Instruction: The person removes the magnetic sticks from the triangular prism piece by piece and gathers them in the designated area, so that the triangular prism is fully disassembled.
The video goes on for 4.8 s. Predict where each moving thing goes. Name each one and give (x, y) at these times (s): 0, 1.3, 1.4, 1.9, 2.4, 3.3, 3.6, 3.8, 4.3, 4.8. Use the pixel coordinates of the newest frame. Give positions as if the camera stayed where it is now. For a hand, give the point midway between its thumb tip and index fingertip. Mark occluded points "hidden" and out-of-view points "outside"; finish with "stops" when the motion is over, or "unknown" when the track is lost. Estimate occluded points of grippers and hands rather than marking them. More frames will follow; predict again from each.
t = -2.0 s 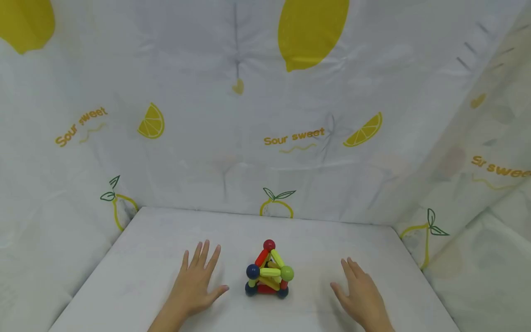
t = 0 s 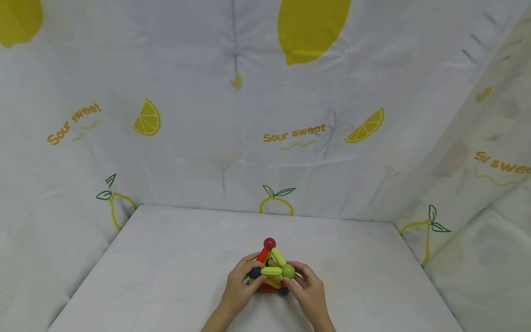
green magnetic ball: (288, 271) (290, 274) (290, 274) (297, 268) (318, 255) (316, 242) (315, 242) (315, 242) (315, 242) (308, 249)
right hand: (291, 270) (293, 274) (293, 274) (301, 268) (323, 254) (322, 242) (321, 242) (322, 242) (324, 242) (326, 242)

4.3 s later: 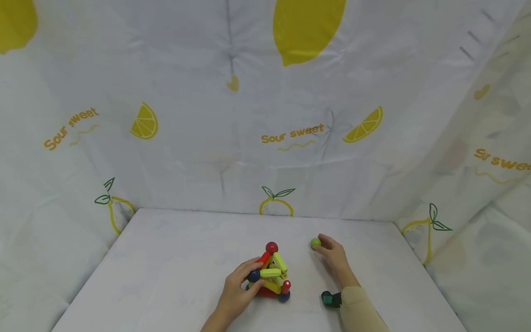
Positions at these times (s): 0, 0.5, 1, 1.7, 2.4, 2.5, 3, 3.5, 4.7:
short lime-green magnetic stick: (270, 272) (270, 273) (270, 272) (269, 273) (270, 273) (269, 273) (273, 274) (323, 259) (331, 258)
right hand: (324, 242) (327, 242) (316, 257) (286, 273) (279, 273) (279, 273) (285, 271) (332, 259) (343, 257)

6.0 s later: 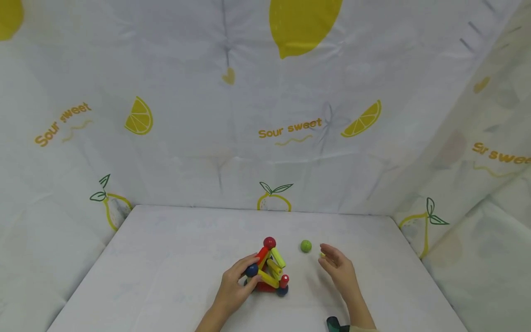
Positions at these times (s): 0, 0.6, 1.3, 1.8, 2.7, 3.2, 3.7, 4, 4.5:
short lime-green magnetic stick: (278, 257) (278, 257) (278, 257) (280, 255) (298, 258) (329, 258) (334, 262) stops
right hand: (327, 253) (292, 262) (283, 260) (287, 258) (305, 257) (336, 257) (345, 261) stops

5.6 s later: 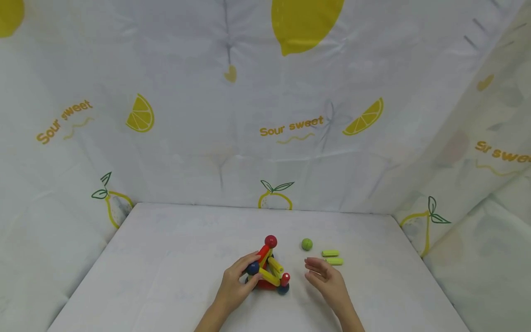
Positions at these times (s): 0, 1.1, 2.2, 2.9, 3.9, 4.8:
long yellow magnetic stick: (276, 265) (276, 265) (278, 262) (307, 252) (365, 254) (366, 256)
right hand: (313, 267) (287, 275) (287, 265) (326, 253) (386, 252) (390, 252)

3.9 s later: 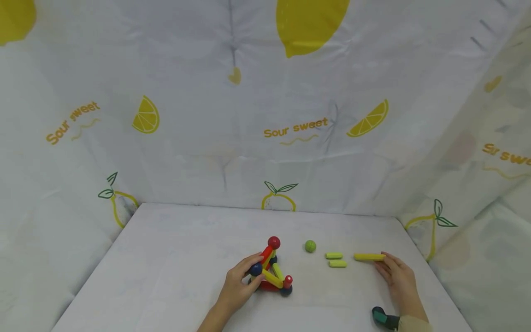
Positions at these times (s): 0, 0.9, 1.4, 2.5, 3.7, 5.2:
short red magnetic stick: (288, 281) (288, 281) (288, 281) (288, 280) (297, 278) (340, 270)
left hand: (271, 269) (271, 269) (271, 269) (271, 268) (271, 268) (257, 260)
right hand: (391, 255) (395, 256) (364, 254) (290, 279) (305, 271) (357, 271)

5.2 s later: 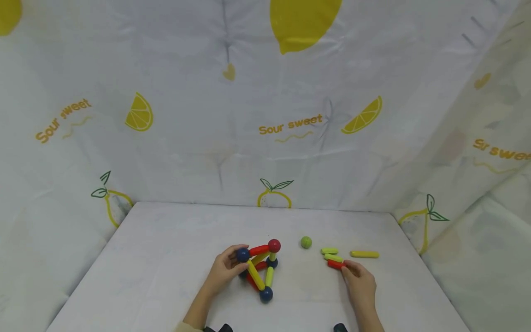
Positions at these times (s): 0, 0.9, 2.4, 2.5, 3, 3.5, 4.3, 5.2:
left hand: (254, 256) (256, 255) (262, 255) (262, 255) (263, 255) (263, 256) (262, 254) (269, 253)
right hand: (352, 265) (295, 248) (282, 247) (282, 247) (281, 248) (281, 248) (288, 243) (285, 245)

